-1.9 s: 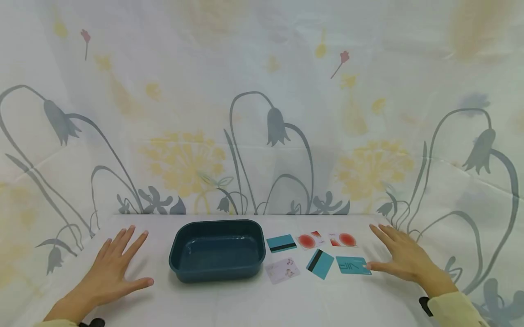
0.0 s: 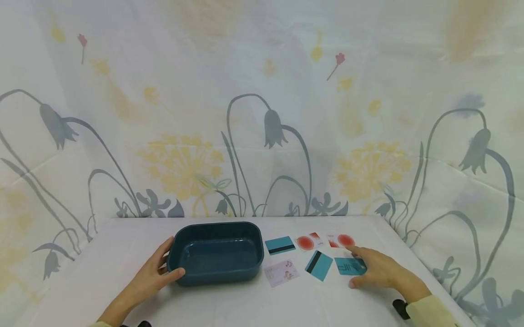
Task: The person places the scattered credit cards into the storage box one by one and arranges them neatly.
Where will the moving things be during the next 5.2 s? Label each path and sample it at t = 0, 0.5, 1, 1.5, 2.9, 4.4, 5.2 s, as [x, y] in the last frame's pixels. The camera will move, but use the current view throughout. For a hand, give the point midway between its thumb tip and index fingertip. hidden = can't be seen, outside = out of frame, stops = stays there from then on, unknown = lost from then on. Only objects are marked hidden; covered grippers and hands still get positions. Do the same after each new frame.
teal VIP card: [350, 266] [350, 266] [351, 267] [352, 269] [336, 249] [262, 231] [232, 231]
right hand: [348, 263] [349, 267] [351, 269] [355, 270] [336, 250] [264, 232] [234, 231]

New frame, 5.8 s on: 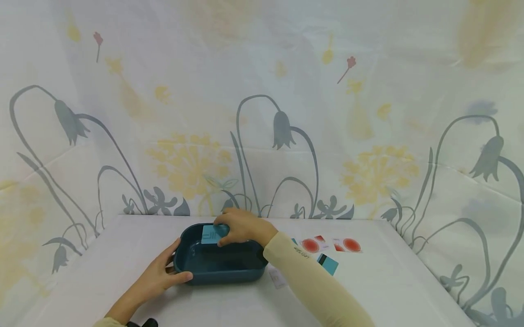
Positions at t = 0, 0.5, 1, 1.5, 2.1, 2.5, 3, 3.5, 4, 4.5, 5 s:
teal VIP card: [215, 234] [208, 242] [206, 249] stops
right hand: [219, 235] [212, 242] [212, 249] [212, 250] [213, 251] [213, 247] [221, 236] [245, 238] [280, 240] [307, 239] [325, 239]

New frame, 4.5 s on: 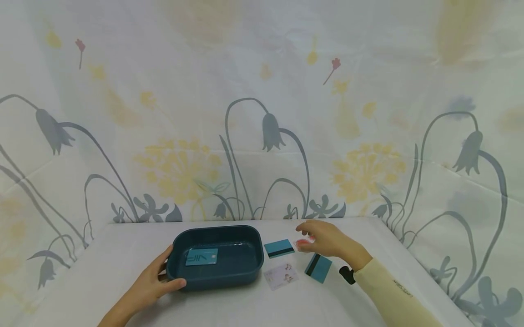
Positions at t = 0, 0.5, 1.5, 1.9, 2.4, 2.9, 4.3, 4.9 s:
right hand: [300, 239] [318, 238] [335, 240] [338, 243] [342, 244] stops

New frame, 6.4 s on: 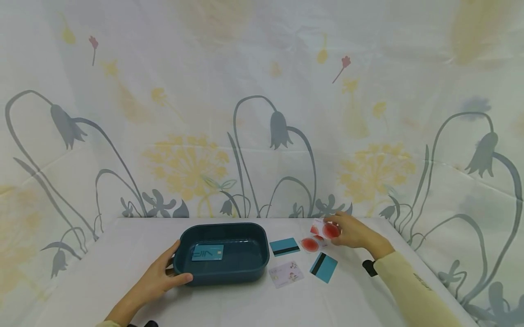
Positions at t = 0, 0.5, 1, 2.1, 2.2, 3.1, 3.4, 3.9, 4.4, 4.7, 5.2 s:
red and white card: [326, 229] [304, 226] [284, 224] [250, 234] [249, 235] [239, 245] [238, 247] stops
right hand: [329, 231] [307, 228] [288, 225] [255, 235] [253, 237] [244, 246] stops

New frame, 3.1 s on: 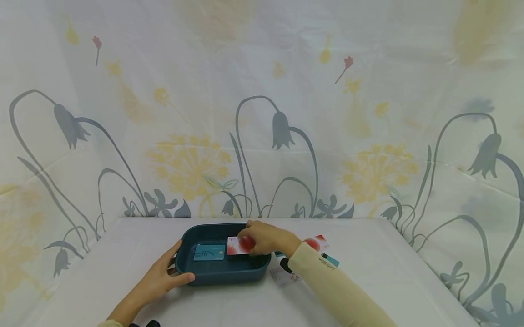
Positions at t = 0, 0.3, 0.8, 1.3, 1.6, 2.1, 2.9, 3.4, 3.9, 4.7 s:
right hand: [245, 246] [244, 248] [244, 251] [244, 251] [245, 251] [243, 249] [248, 243] [258, 238] [273, 240] [299, 244]

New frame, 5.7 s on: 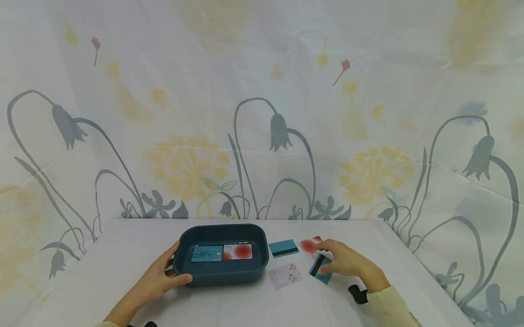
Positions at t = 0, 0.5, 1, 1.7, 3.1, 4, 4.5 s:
right hand: [318, 257] [321, 265] [321, 268] [324, 270] [329, 269] [336, 271] [331, 264]

